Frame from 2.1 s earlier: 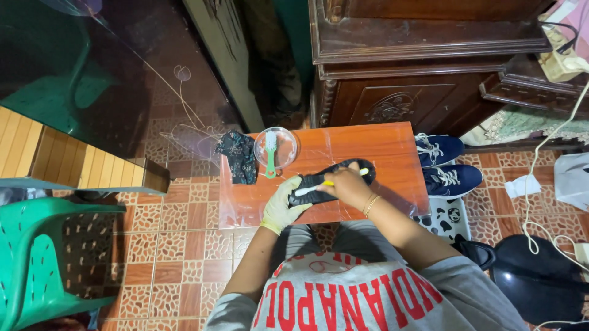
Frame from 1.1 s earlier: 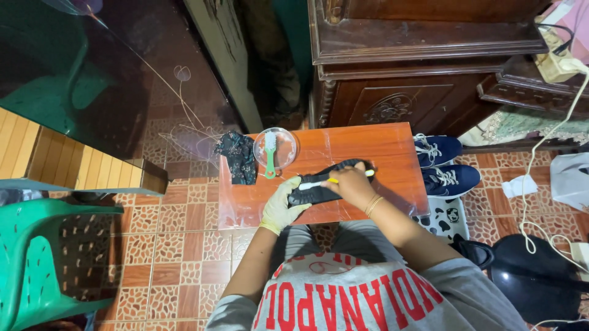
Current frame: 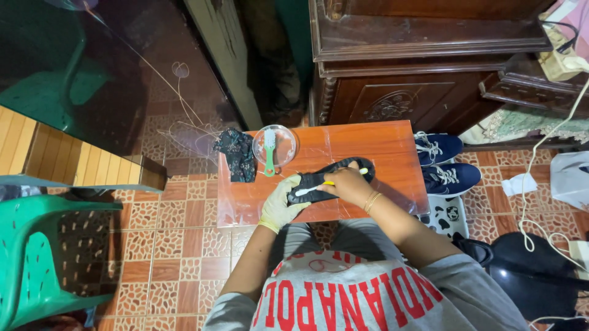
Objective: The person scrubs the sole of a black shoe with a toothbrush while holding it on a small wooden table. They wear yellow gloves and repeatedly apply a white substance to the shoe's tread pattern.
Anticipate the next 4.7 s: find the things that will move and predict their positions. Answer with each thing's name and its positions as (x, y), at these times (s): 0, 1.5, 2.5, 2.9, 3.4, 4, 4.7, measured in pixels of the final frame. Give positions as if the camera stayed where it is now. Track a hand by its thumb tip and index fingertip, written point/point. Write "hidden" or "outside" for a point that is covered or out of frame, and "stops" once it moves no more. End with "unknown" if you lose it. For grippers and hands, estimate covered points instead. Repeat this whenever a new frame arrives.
yellow and white toothbrush: (331, 182) (339, 179) (346, 179) (345, 182) (348, 173) (346, 179) (352, 173)
right hand: (320, 187)/(330, 186) (325, 185)/(336, 182) (333, 185)/(342, 183) (333, 189)/(342, 187) (334, 177)/(344, 176) (332, 184)/(341, 185) (339, 176)/(347, 177)

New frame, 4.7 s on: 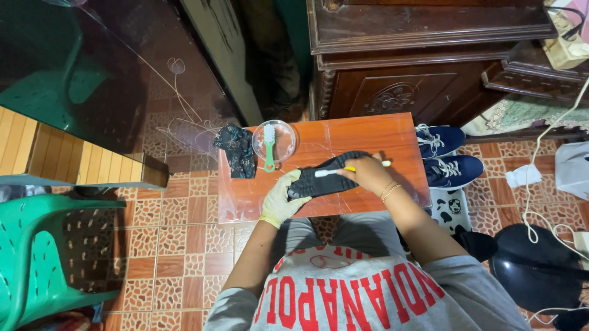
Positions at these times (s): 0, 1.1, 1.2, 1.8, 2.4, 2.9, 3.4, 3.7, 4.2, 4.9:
yellow and white toothbrush: (352, 168) (357, 170) (355, 175) (361, 166) (353, 181) (360, 168) (361, 168) (364, 166) (363, 174) (365, 171)
right hand: (339, 171)/(347, 172) (343, 173)/(351, 175) (343, 180)/(351, 182) (348, 169)/(356, 171) (341, 188)/(348, 188) (345, 170)/(354, 173) (347, 168)/(356, 173) (350, 166)/(358, 170) (350, 179)/(358, 181) (353, 173)/(360, 175)

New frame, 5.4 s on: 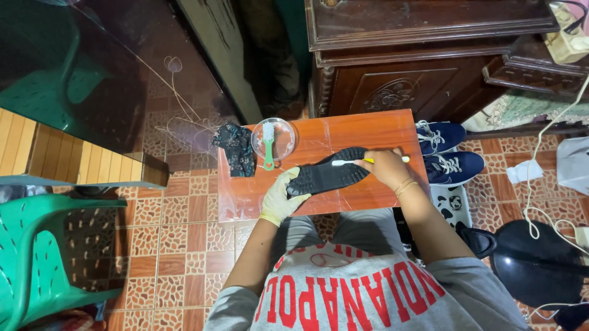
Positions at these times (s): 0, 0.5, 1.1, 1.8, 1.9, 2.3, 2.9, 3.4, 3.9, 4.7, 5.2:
yellow and white toothbrush: (370, 161) (370, 169) (373, 164) (375, 167) (376, 170) (380, 168) (384, 172) (389, 173) (391, 173) (391, 181) (395, 178)
right hand: (356, 161)/(364, 165) (359, 172)/(366, 176) (360, 165)/(366, 168) (363, 169)/(369, 173) (366, 174)/(371, 176) (368, 170)/(373, 171) (371, 172)/(376, 175) (377, 174)/(381, 176) (377, 172)/(382, 175) (378, 179)/(385, 184) (383, 175)/(391, 184)

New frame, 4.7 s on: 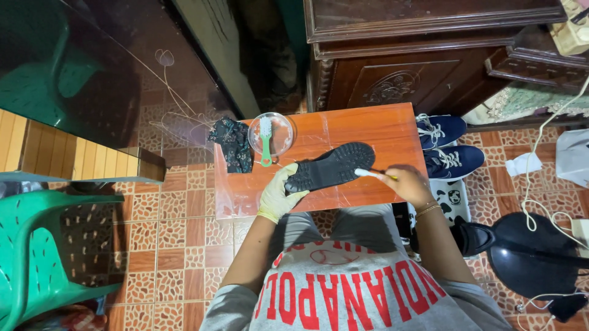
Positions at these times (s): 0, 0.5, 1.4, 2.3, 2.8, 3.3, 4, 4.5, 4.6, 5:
yellow and white toothbrush: (391, 177) (395, 175) (400, 179) (395, 170) (391, 171) (392, 167) (384, 165) stops
right hand: (378, 176)/(385, 181) (383, 172)/(391, 181) (388, 177)/(392, 180) (383, 165)/(393, 175) (379, 169)/(387, 176) (378, 165)/(387, 172) (369, 162)/(373, 162) (375, 153)/(371, 149) (372, 158)/(368, 154) (377, 157)/(373, 154)

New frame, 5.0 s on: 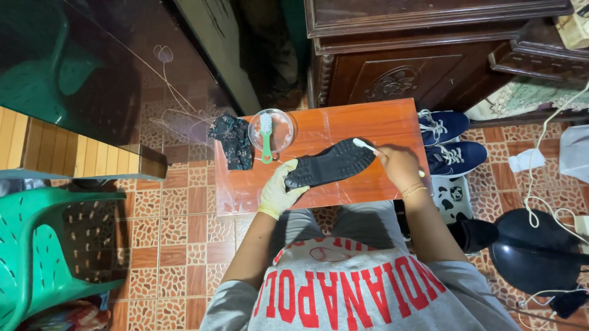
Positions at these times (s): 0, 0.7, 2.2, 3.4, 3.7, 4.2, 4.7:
yellow and white toothbrush: (388, 157) (389, 153) (394, 165) (394, 171) (391, 172) (394, 171) (381, 175)
right hand: (378, 153)/(375, 150) (377, 146)/(365, 135) (384, 159)/(373, 145) (385, 167)/(371, 153) (382, 168)/(370, 156) (382, 165)/(372, 152) (373, 169)/(360, 158)

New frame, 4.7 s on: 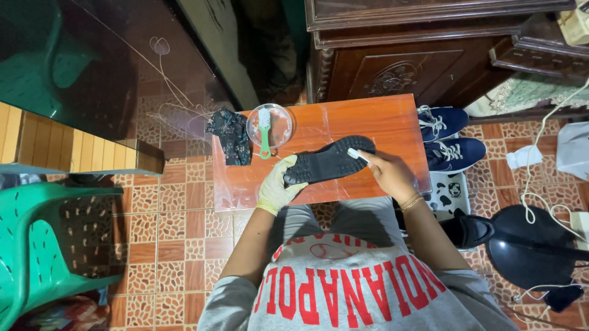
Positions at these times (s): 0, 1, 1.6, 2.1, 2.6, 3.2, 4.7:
yellow and white toothbrush: (380, 169) (373, 164) (374, 161) (366, 161) (361, 162) (370, 172) (372, 184)
right hand: (371, 164)/(359, 152) (361, 160)/(349, 150) (363, 159)/(351, 147) (352, 158)/(340, 148) (347, 158)/(337, 145) (356, 169)/(344, 160) (363, 177)/(355, 164)

